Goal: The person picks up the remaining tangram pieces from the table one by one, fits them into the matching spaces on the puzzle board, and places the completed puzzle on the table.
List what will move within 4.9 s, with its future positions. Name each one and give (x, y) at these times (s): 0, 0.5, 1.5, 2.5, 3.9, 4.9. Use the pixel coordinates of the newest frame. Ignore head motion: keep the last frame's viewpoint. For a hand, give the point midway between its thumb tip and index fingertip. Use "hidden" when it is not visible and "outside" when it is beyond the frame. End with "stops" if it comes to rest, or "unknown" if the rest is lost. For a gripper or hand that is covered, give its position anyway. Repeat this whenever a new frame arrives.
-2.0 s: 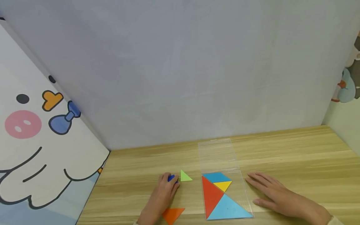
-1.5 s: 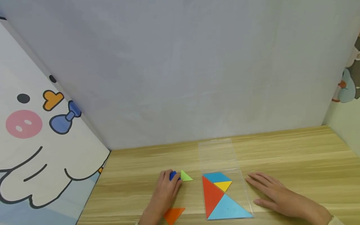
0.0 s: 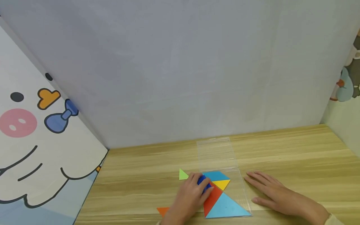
dark blue square tangram piece: (204, 183) (213, 184) (227, 183) (236, 183) (237, 186) (236, 193)
left hand: (208, 181) (215, 181) (227, 181) (236, 182) (234, 183) (234, 192)

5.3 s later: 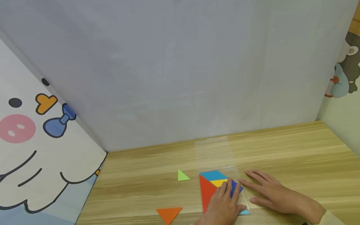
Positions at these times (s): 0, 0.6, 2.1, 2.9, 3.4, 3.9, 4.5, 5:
left hand: (236, 189) (236, 190) (207, 177) (190, 170) (185, 172) stops

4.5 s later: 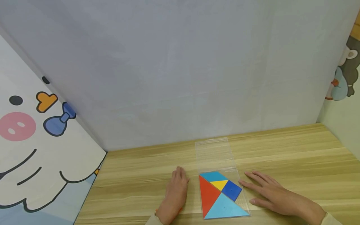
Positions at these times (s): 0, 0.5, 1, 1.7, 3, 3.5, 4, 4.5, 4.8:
small green triangle tangram piece: hidden hidden (181, 169) hidden (185, 174) (184, 174) (187, 174) (190, 174) (196, 170)
left hand: (183, 170) (182, 171) (180, 173) (180, 173) (181, 174) (179, 173) (182, 170) (186, 171) (192, 169)

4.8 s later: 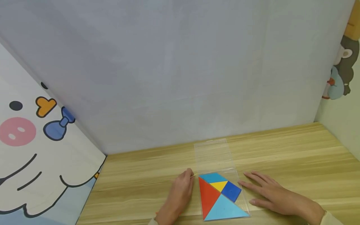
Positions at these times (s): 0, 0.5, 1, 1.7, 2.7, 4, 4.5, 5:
small green triangle tangram piece: (192, 176) (204, 178) (206, 182) (220, 187) hidden hidden hidden (245, 200)
left hand: (190, 173) (199, 174) (205, 178) (216, 183) (235, 186) (241, 186) (238, 183) (238, 191)

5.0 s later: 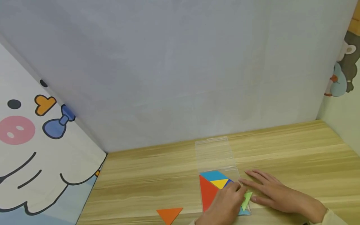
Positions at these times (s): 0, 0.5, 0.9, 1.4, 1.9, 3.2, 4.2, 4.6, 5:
left hand: (239, 190) (242, 201) (241, 202) (241, 202) (243, 200) (241, 201) (209, 188) (205, 188) (199, 191)

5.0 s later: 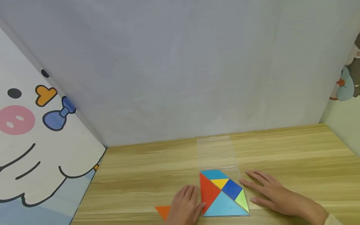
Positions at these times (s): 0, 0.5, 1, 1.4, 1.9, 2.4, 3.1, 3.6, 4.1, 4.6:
orange triangle tangram piece: (164, 211) (164, 211) (164, 211) (164, 211) (164, 211) (171, 212) (169, 207) (174, 207) (181, 197) (192, 193)
left hand: (199, 190) (192, 194) (184, 198) (179, 197) (171, 199) (170, 199) (169, 196) (170, 195) (174, 192) (181, 186)

